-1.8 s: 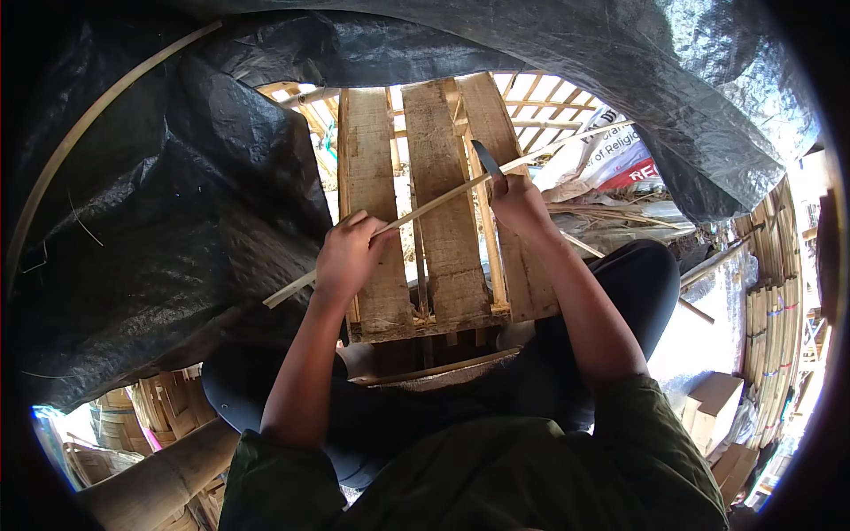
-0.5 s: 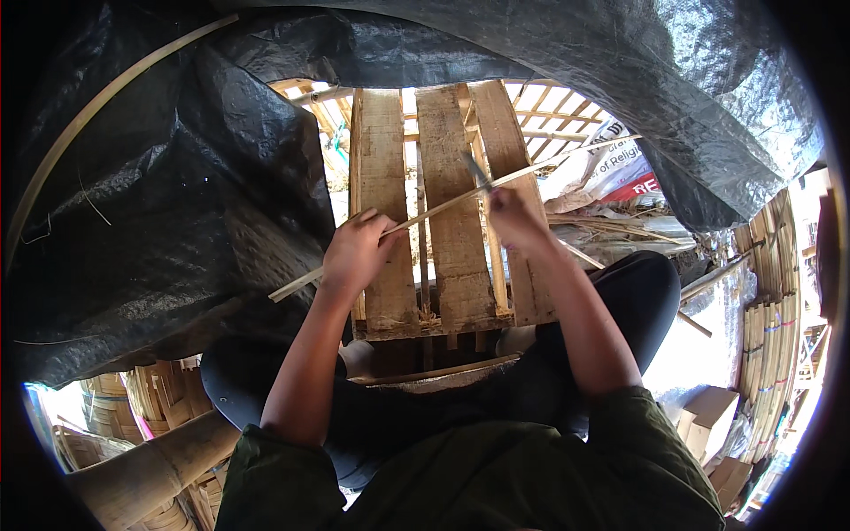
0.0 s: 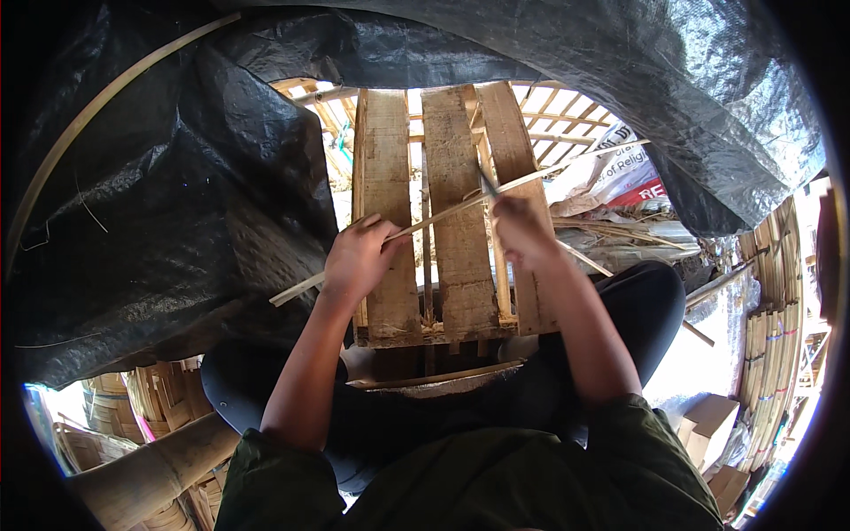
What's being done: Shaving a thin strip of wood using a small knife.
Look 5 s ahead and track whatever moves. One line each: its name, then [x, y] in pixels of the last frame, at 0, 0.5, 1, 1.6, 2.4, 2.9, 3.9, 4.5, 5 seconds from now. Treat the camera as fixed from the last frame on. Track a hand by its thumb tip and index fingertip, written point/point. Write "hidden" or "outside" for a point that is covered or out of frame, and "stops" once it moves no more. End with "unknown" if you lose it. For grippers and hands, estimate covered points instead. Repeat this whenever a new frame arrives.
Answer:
thin pale bamboo strip: [458, 207] [458, 210] [463, 208] [474, 199] [470, 201] [475, 200] [463, 201] [468, 201] [461, 203]
small knife with pink handle: [493, 194] [533, 173] [470, 201] [529, 175] [535, 172] [522, 181] [485, 190] [515, 175] [511, 184]
left hand: [403, 238]/[393, 236] [407, 239]/[398, 237] [383, 248]/[380, 240] [387, 242]/[384, 235] [395, 242]/[380, 239] stops
right hand: [500, 198]/[494, 217] [521, 183]/[514, 201] [477, 211]/[469, 224] [529, 182]/[527, 194] [537, 176]/[534, 196] [525, 176]/[531, 197] [480, 182]/[491, 195] [514, 185]/[510, 205] [512, 192]/[510, 216]

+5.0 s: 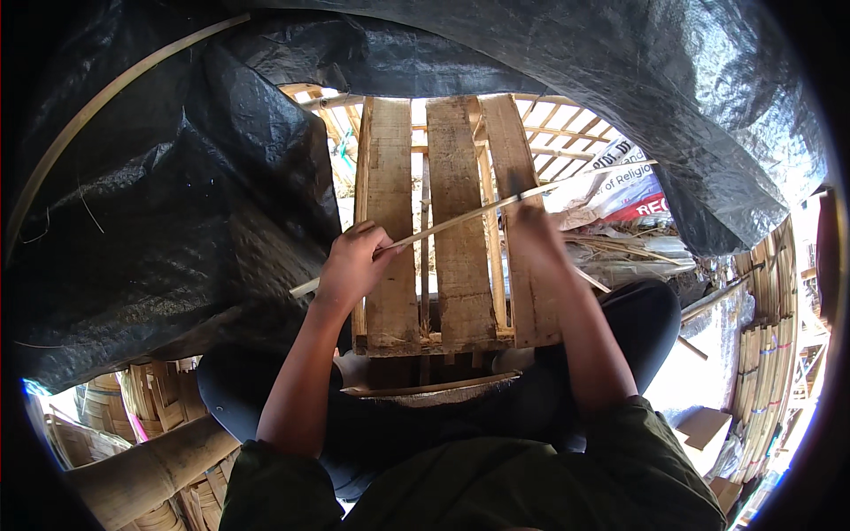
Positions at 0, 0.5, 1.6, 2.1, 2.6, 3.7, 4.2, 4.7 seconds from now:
small knife with pink handle: [518, 198] [465, 221] [479, 209] [494, 206] [518, 198] [471, 212] [497, 198] [453, 213]
right hand: [519, 206]/[516, 230] [473, 237]/[482, 237] [494, 216]/[496, 225] [492, 226]/[504, 219] [521, 204]/[521, 215] [480, 228]/[490, 222] [481, 227]/[495, 225] [456, 226]/[463, 232]

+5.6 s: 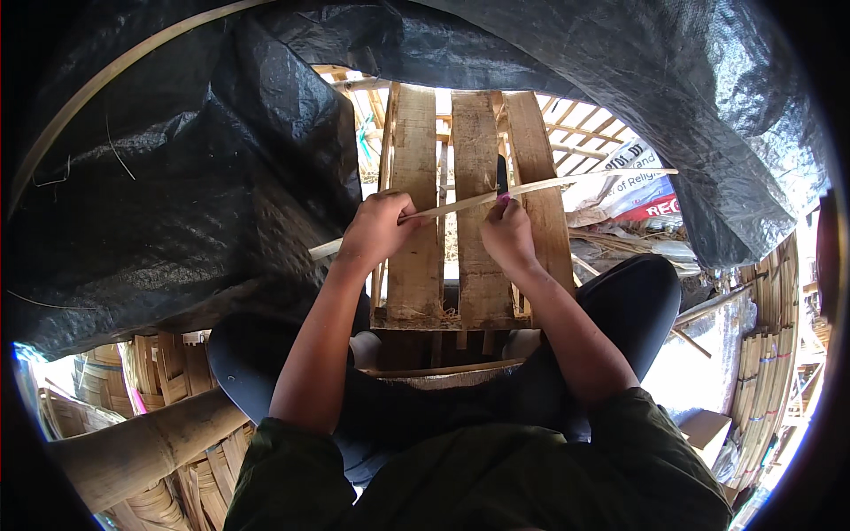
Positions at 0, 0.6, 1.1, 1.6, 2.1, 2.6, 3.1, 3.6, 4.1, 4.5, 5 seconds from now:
thin pale bamboo strip: [487, 198] [501, 195] [502, 195] [505, 195] [505, 195] [504, 197] [504, 195] [505, 195] [498, 195] stops
small knife with pink handle: [502, 191] [559, 149] [558, 144] [553, 143] [497, 178] [457, 191] [507, 159] [483, 166] [552, 145] [552, 145] [530, 147]
left hand: [440, 215]/[420, 210] [434, 216]/[415, 212] [433, 217]/[414, 213] [435, 215]/[414, 212] [442, 210]/[435, 176] [443, 205]/[433, 185] [434, 201]/[433, 196] [432, 213]/[435, 202] [435, 210]/[431, 187] [434, 208]/[426, 189] [430, 208]/[418, 202]
right hand: [497, 206]/[497, 211] [554, 170]/[551, 171] [564, 156]/[561, 162] [556, 159]/[556, 167] [505, 186]/[507, 192] [466, 211]/[469, 210] [491, 180]/[486, 185] [454, 204]/[469, 191] [526, 163]/[538, 168] [532, 167]/[533, 162] [537, 159]/[528, 171]

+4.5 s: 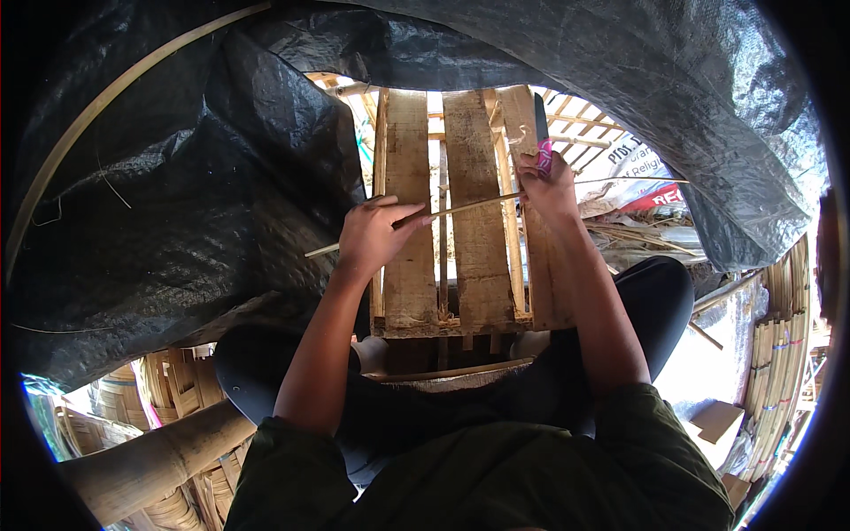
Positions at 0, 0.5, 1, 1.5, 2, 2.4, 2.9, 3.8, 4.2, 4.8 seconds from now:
thin pale bamboo strip: [493, 200] [490, 202] [485, 200] [484, 196] [489, 199] [485, 199] [488, 200] [474, 203] [482, 209] [463, 210]
small knife with pink handle: [545, 142] [521, 148] [492, 279] [498, 252] [473, 216] [471, 254] [506, 252] [401, 206] [481, 191] [517, 191]
left hand: [428, 221]/[418, 202] [424, 221]/[412, 215] [415, 211]/[399, 213] [406, 206]/[389, 208] [405, 208]/[395, 207] [407, 207]/[394, 209] [408, 207]/[393, 210] [409, 210]/[395, 212] [412, 223]/[406, 219] [390, 228]/[387, 224]
right hand: [525, 167]/[526, 161] [529, 159]/[521, 172] [516, 283]/[516, 274] [524, 252]/[530, 246] [499, 238]/[507, 231] [503, 264]/[511, 257] [534, 260]/[542, 260] [428, 238]/[435, 224] [487, 212]/[491, 205] [514, 201]/[520, 192]

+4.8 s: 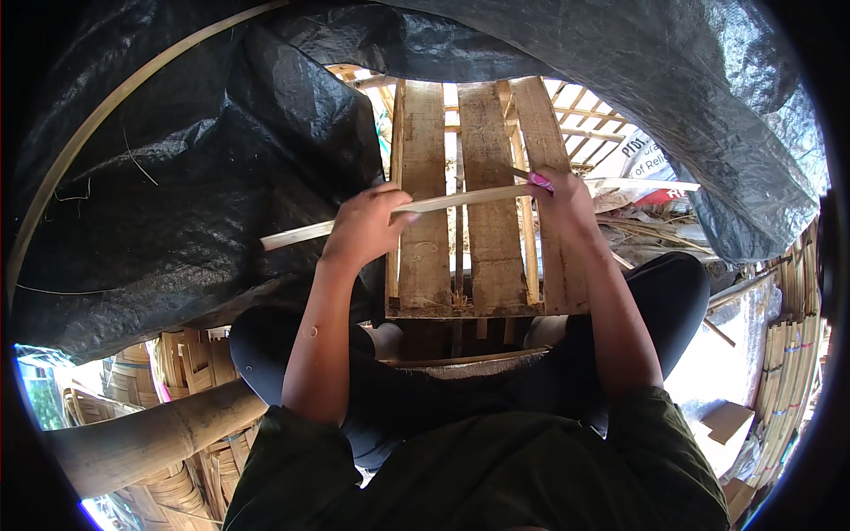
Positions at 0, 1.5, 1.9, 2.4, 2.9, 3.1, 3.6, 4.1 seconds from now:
small knife with pink handle: [533, 178] [562, 151] [555, 172] [556, 170] [545, 175] [558, 168] [545, 173] [561, 172]
left hand: [409, 211]/[407, 207] [432, 211]/[427, 210] [409, 216]/[409, 212] [438, 218]/[429, 216] [439, 216]/[430, 215] unknown
right hand: [530, 187]/[535, 179] [555, 169]/[553, 178] [560, 173]/[562, 184] [563, 170]/[564, 187] [551, 177]/[547, 194] [558, 173]/[554, 194] [549, 170]/[548, 191] [549, 170]/[547, 191]

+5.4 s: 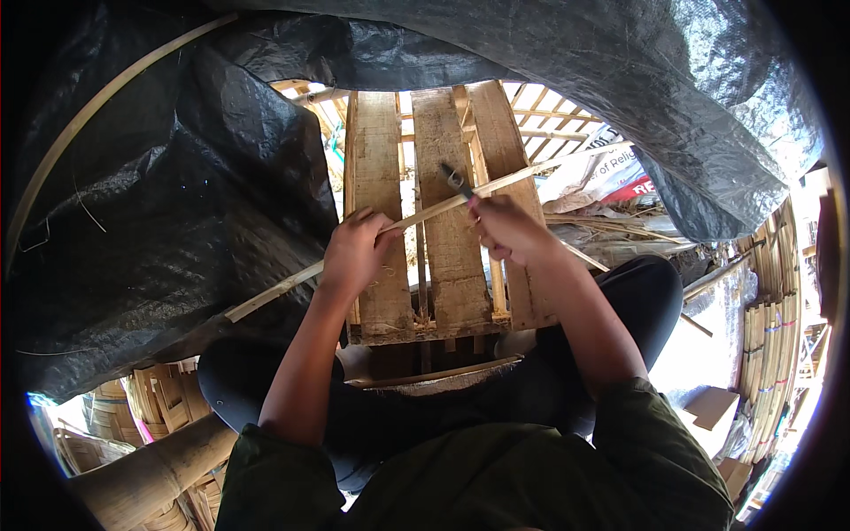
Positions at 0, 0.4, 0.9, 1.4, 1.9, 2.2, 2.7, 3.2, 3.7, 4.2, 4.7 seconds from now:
thin pale bamboo strip: [432, 211] [426, 213] [434, 209] [439, 209] [443, 208] [440, 210] [451, 207] [433, 213] stops
small knife with pink handle: [469, 195] [500, 173] [511, 176] [511, 174] [511, 176] [500, 181] [542, 170] [506, 178] [502, 185] [541, 174] [491, 187]
right hand: [483, 192]/[482, 211] [501, 178]/[498, 192] [521, 171]/[521, 194] [516, 170]/[516, 194] [510, 169]/[514, 186] [509, 175]/[506, 193] [517, 175]/[514, 191] [515, 172]/[511, 197] [515, 189]/[513, 202] [515, 192]/[509, 201] [502, 191]/[498, 206]

